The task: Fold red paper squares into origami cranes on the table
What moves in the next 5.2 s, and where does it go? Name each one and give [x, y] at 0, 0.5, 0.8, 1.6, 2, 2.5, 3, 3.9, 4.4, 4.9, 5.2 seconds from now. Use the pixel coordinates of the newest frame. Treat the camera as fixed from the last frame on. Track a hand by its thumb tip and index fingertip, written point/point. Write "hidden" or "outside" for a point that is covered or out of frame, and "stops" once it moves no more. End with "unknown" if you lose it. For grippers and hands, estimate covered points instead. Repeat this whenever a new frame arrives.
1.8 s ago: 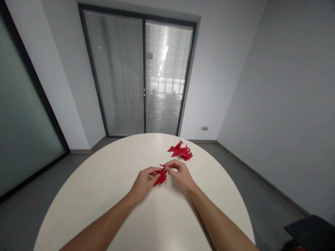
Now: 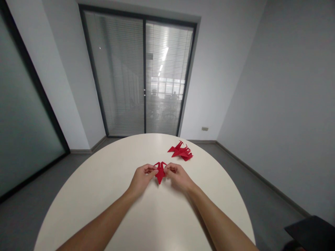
red origami paper crane: [160, 173] [161, 172] [162, 172] [161, 169] [188, 153] [188, 159] [187, 162] [188, 162] [188, 162] [187, 162] [182, 163]
left hand: [159, 171]/[158, 170] [160, 171]/[160, 167] [160, 175]/[160, 167] [157, 170]/[155, 166] [153, 175]/[154, 169] [152, 178]/[155, 173] stops
right hand: [164, 171]/[165, 173] [165, 167]/[165, 171] [165, 167]/[165, 171] [165, 170]/[167, 165] [189, 157]/[193, 153] [190, 162]/[194, 158] [187, 163]/[196, 158] [163, 179]/[163, 165] [161, 181]/[162, 168] [191, 156]/[194, 151] [187, 155]/[186, 156]

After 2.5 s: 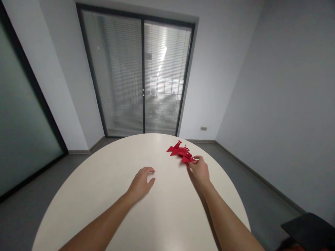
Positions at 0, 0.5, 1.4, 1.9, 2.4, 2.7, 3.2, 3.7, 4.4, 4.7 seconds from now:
red origami paper crane: [187, 159] [186, 162] [188, 162] [188, 162] [187, 161] [182, 163] [163, 171] [164, 179] [167, 177] [168, 178]
right hand: [190, 162]/[193, 158] [187, 163]/[195, 158] [163, 179]/[163, 165] [161, 181]/[162, 168] [190, 156]/[194, 150] [187, 155]/[186, 156] [166, 161]/[165, 162] [163, 167]/[160, 167] [162, 166]/[164, 167] [161, 167]/[164, 168]

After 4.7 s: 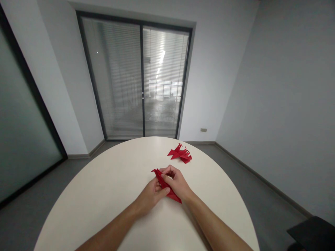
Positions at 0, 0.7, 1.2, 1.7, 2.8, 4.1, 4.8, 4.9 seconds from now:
red origami paper crane: [167, 188] [167, 192] [163, 185] [158, 174] [163, 186] [167, 190] [151, 172] [152, 173]
left hand: [171, 188]/[172, 176] [169, 184]/[167, 192] [165, 177]/[166, 182] [164, 178]/[160, 170] [164, 182]/[162, 173] [168, 183]/[165, 180] [156, 172]/[155, 176] [154, 171]/[153, 174]
right hand: [160, 176]/[164, 177] [158, 175]/[159, 178] [160, 175]/[159, 168] [161, 171]/[161, 170] unknown

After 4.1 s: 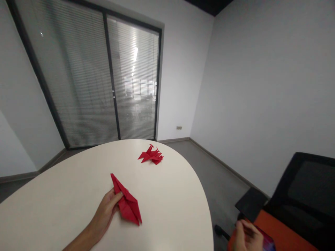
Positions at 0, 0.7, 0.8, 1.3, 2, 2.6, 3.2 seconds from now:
red origami paper crane: [127, 202] [108, 185] [110, 186] [116, 184] [125, 191] [120, 190] [121, 187]
left hand: [127, 194]/[126, 190] [114, 184]/[115, 187] [112, 182]/[114, 185] [116, 183]/[117, 184] [119, 183]/[118, 186] [111, 184]/[114, 183] [112, 196]/[113, 196]
right hand: [236, 219]/[240, 221] [113, 192]/[110, 178] [111, 189]/[109, 181] [121, 181]/[117, 178] [118, 183]/[121, 177] [122, 177]/[123, 173] [129, 170]/[133, 173]

